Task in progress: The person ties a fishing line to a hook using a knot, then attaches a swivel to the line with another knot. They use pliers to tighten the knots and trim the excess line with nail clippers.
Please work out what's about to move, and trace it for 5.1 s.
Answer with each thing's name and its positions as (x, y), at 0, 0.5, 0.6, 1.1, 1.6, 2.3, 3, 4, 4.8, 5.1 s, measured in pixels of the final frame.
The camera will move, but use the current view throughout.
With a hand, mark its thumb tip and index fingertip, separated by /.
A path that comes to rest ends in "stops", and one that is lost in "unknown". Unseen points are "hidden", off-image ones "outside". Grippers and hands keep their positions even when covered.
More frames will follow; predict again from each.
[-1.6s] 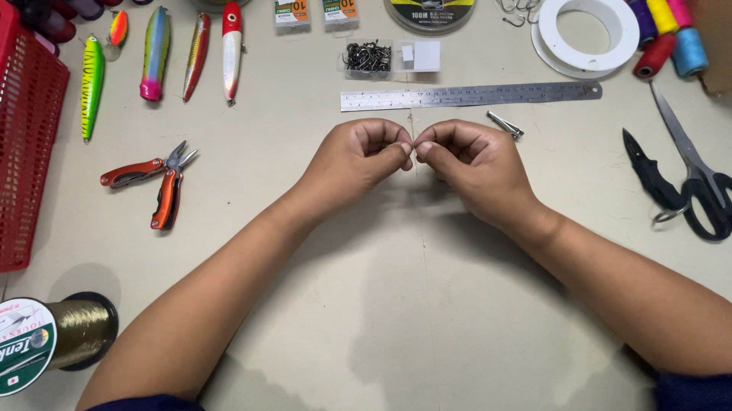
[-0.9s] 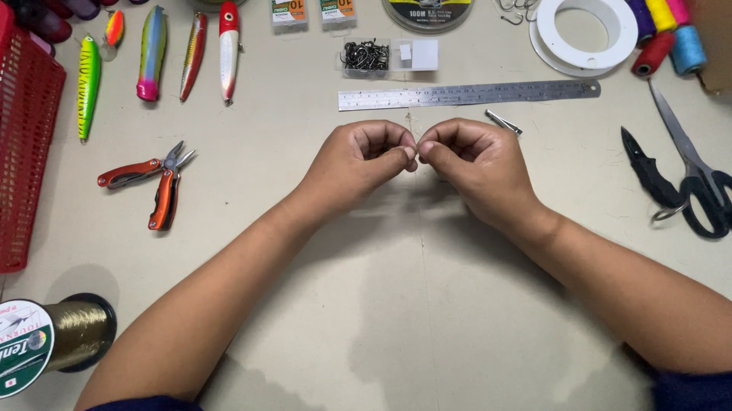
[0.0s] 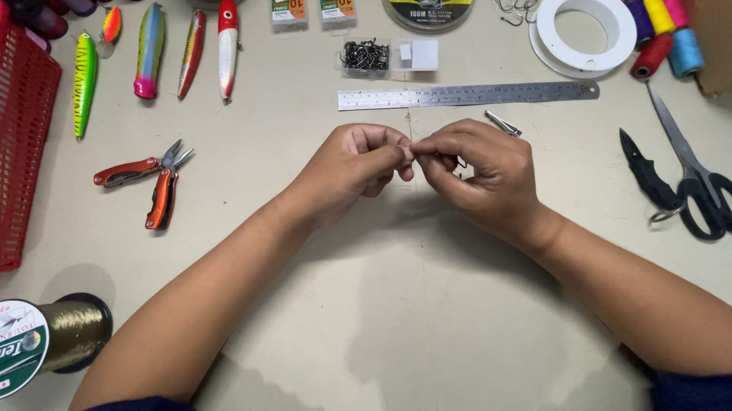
fishing line with tied hooks: (412, 151) (415, 157) (414, 157) (409, 159) (404, 159) (402, 161) (411, 160) (427, 155) (429, 162) (430, 167)
left hand: (409, 154)/(419, 159) (410, 158)/(412, 170) (409, 159)/(410, 173) (405, 160)/(400, 168) (399, 159)/(389, 166) (403, 163)/(389, 176) (396, 164)/(388, 175) (404, 165)/(410, 172) (409, 161)/(407, 167) (397, 147)/(395, 154)
right hand: (423, 151)/(416, 147) (425, 147)/(424, 155) (425, 147)/(423, 156) (422, 156)/(419, 161) (413, 155)/(411, 156) (414, 168)/(409, 162) (429, 140)/(430, 123) (435, 122)/(437, 101) (439, 119)/(428, 102) (452, 116)/(425, 104)

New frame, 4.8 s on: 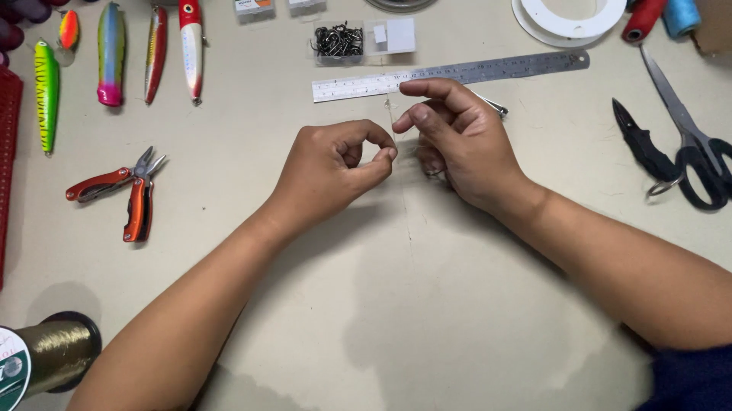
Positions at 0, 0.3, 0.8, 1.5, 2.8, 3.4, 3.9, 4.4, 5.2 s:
fishing line with tied hooks: (409, 154) (411, 160) (380, 147) (386, 139) (385, 140) (388, 147) (387, 154) (383, 160) (381, 164)
left hand: (388, 155)/(387, 161) (374, 142)/(373, 149) (367, 142)/(374, 137) (370, 142)/(375, 138) (361, 145)/(365, 139) (358, 152)/(354, 158) (361, 147)/(329, 176) (350, 141)/(317, 174) (336, 138)/(307, 173)
right hand: (416, 108)/(405, 90) (427, 104)/(400, 93) (379, 153)/(370, 125) (395, 141)/(387, 140) (402, 138)/(403, 135) (415, 143)/(409, 142) (411, 155)/(402, 153) (412, 162)/(397, 160) (419, 160)/(403, 167)

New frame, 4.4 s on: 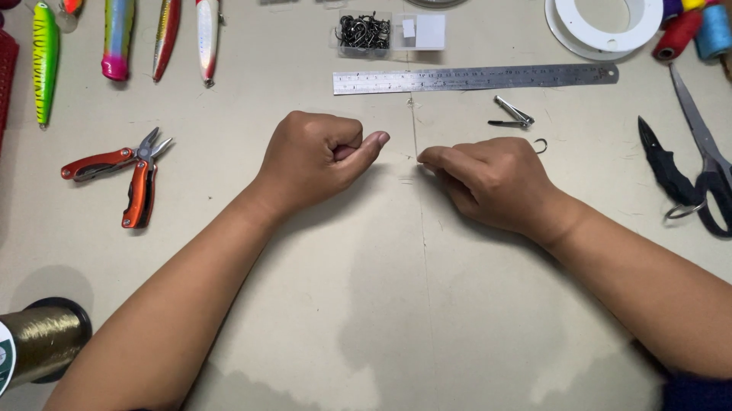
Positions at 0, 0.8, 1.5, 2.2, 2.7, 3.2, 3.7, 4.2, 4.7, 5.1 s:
silver nail clippers: (514, 114) (514, 114) (514, 114) (514, 114) (514, 114) (514, 114) (514, 114) (514, 114) (533, 123) (513, 100)
fishing line with tied hooks: (408, 156) (405, 161) (408, 157) (405, 144) (426, 116) (428, 115) (429, 117) (468, 154) (463, 155) (462, 157)
left hand: (376, 134)/(338, 166) (359, 130)/(326, 163) (371, 121)/(337, 155) (387, 115)/(354, 148) (401, 100)/(409, 84) (412, 126)/(417, 118) (414, 127)/(416, 125) (411, 127)/(415, 133) (409, 133)/(414, 130) (410, 133)/(419, 130)
right hand: (437, 161)/(423, 158) (444, 160)/(427, 166) (429, 163)/(422, 159) (411, 150)/(408, 147) (439, 114)/(427, 110) (438, 115)/(431, 107) (442, 114)/(433, 103) outside (542, 137)/(525, 118) (511, 121)/(510, 58)

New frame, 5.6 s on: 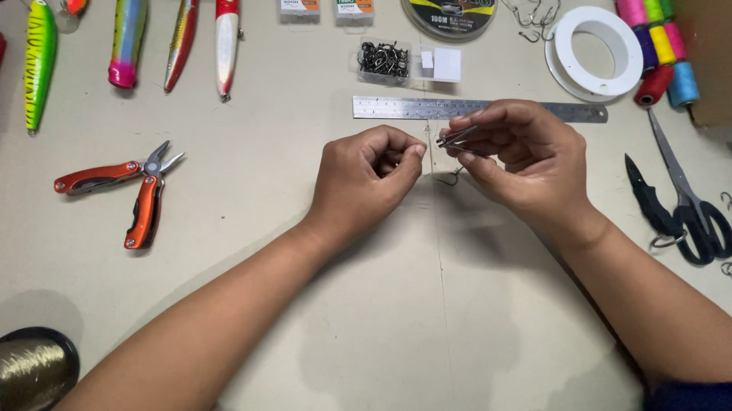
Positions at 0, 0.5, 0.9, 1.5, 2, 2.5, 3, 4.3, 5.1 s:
silver nail clippers: (460, 137) (448, 143) (445, 145) (446, 147) (447, 148) (451, 149) (469, 130) (500, 102) (509, 102)
left hand: (418, 152)/(418, 159) (417, 154)/(417, 160) (417, 153)/(417, 159) (419, 153)/(418, 159) (418, 157)/(419, 162) (419, 159)/(422, 162) (418, 155)/(421, 159) (411, 138)/(412, 151) (413, 141)/(414, 150)
right hand: (462, 160)/(478, 124) (453, 163)/(462, 131) (448, 164)/(457, 135) (448, 159)/(457, 137) (448, 158)/(458, 141) (454, 157)/(462, 143) (476, 137)/(489, 118) (499, 111)/(520, 87) (505, 112)/(512, 64)

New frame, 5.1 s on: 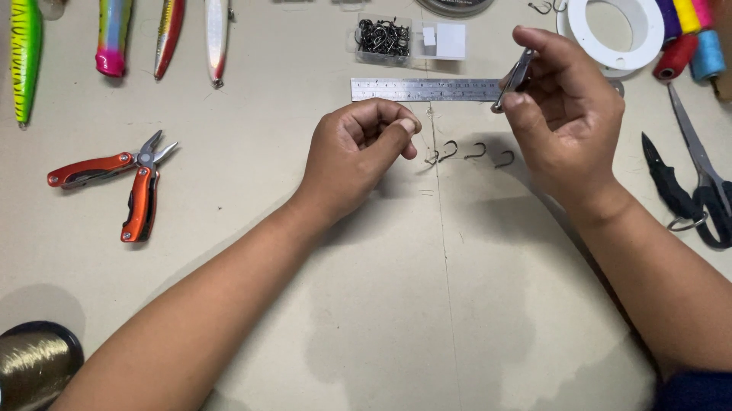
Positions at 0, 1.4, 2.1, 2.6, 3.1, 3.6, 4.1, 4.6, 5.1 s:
silver nail clippers: (515, 79) hidden (563, 113) stops
fishing line with tied hooks: (441, 153) (449, 162) (421, 153) (461, 198) (438, 184) (437, 184) (434, 181) (441, 183) (447, 180)
left hand: (412, 124)/(414, 134) (428, 155)/(431, 157) (368, 111)/(372, 107) (434, 183)/(438, 176) (419, 187)/(410, 181) (409, 176)/(404, 174) (411, 192)/(406, 181) (342, 5)/(356, 7) (336, 13)/(347, 20)
right hand: (510, 90)/(518, 36) (486, 91)/(480, 92) (474, 172)/(461, 163) (517, 185)/(511, 166) (425, 143)/(419, 132) (423, 159)/(409, 137) (414, 135)/(407, 138) (416, 142)/(414, 151) (420, 141)/(417, 154)

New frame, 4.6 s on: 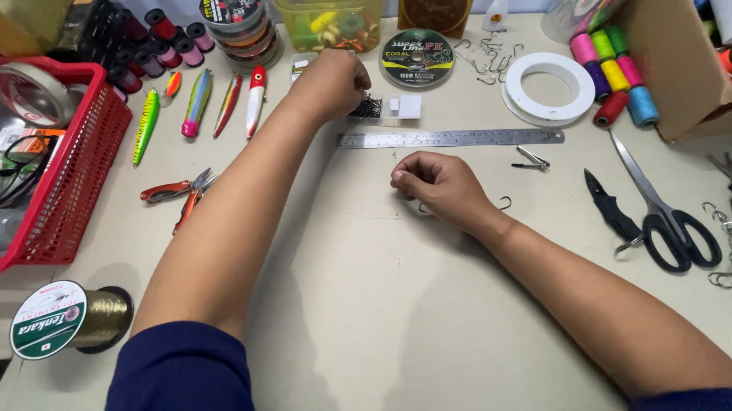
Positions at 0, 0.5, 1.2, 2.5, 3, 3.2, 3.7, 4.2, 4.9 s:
fishing line with tied hooks: (417, 205) (422, 203) (422, 204) (416, 188) (413, 184) (412, 184) (410, 179) (408, 176) (425, 181)
small black fishing hook: hidden hidden (365, 93) (398, 143) (404, 147) (404, 147) (404, 148) (402, 151) (409, 159)
left hand: (354, 90)/(365, 91) (352, 95)/(361, 99) (354, 83)/(360, 91) (390, 148)/(395, 145) (396, 149)/(401, 146) (395, 150)/(399, 146) (394, 149)/(398, 144) (393, 151)/(390, 124) (401, 159)/(401, 145)
right hand: (396, 175)/(397, 182) (398, 174)/(398, 184) (400, 173)/(398, 183) (414, 176)/(413, 181) (417, 177)/(416, 182) (416, 176)/(414, 183) (411, 172)/(409, 174) (409, 169)/(410, 153) (425, 153)/(423, 143)

